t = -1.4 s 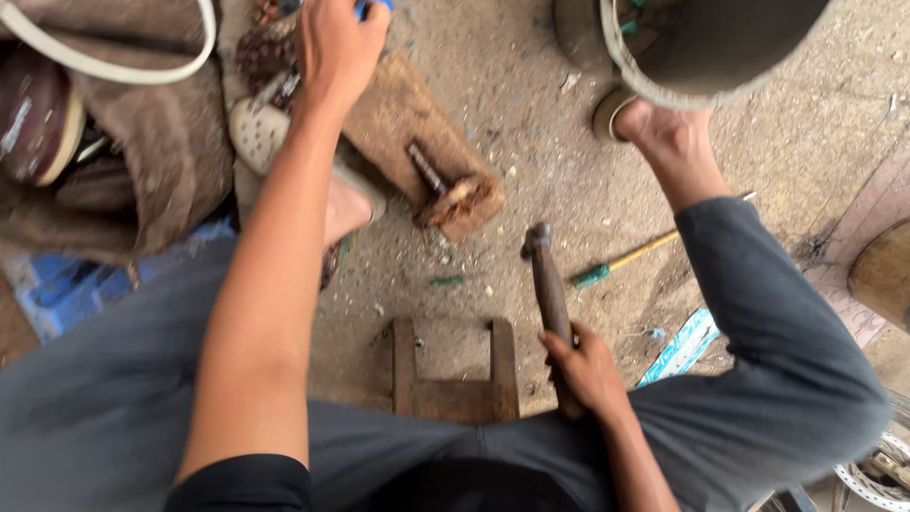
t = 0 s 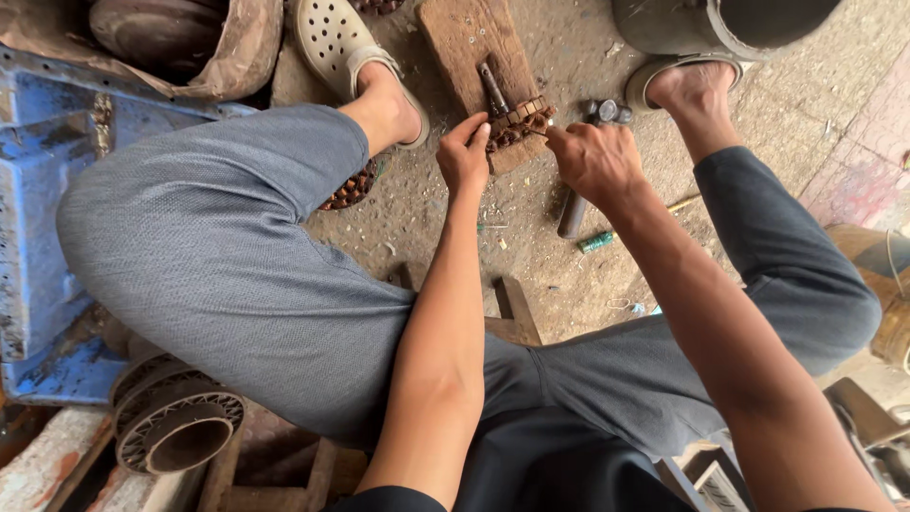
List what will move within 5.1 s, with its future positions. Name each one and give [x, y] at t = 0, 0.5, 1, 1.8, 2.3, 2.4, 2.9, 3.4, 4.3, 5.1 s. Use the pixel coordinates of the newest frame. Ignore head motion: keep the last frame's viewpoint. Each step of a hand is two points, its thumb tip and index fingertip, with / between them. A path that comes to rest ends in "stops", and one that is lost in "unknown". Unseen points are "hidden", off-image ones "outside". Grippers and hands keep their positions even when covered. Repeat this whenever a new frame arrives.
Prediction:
blue-handled knife: [545, 134] [546, 142] [547, 151] [506, 178] [505, 182] [506, 172] [510, 182] [499, 182] [497, 178] [522, 150]
left hand: [489, 115]/[483, 102] [496, 123]/[490, 110] [497, 120]/[491, 107] [485, 126]/[481, 110] [484, 128]/[480, 113] [482, 131]/[479, 115] stops
right hand: [554, 134]/[569, 158] [559, 110]/[570, 127] [542, 148]/[542, 162] [507, 144]/[486, 154] [505, 106]/[493, 136] [505, 106]/[494, 138] [513, 113]/[507, 124] [512, 105]/[509, 115] [507, 97]/[508, 121] [504, 98]/[505, 112]

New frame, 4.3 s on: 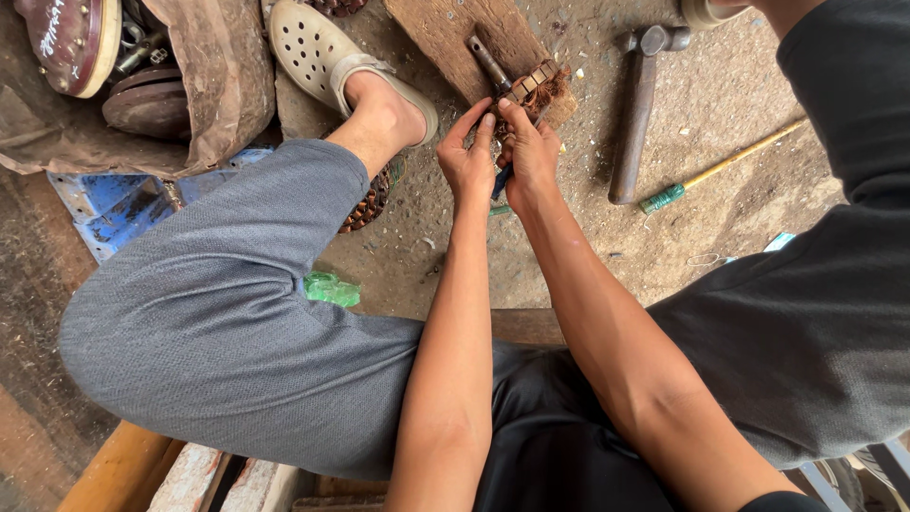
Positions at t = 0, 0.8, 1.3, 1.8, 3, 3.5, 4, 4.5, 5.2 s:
blue-handled knife: [506, 171] [532, 130] [532, 132] [534, 128] [551, 140] [557, 141] [552, 153] [567, 142] [577, 96]
right hand: [499, 73]/[510, 98] [496, 74]/[506, 86] [500, 74]/[511, 92] [498, 76]/[513, 92] [518, 72]/[535, 78] [518, 75]/[536, 83] [523, 82]/[530, 88] [526, 94]/[534, 99] [540, 103]/[573, 65]

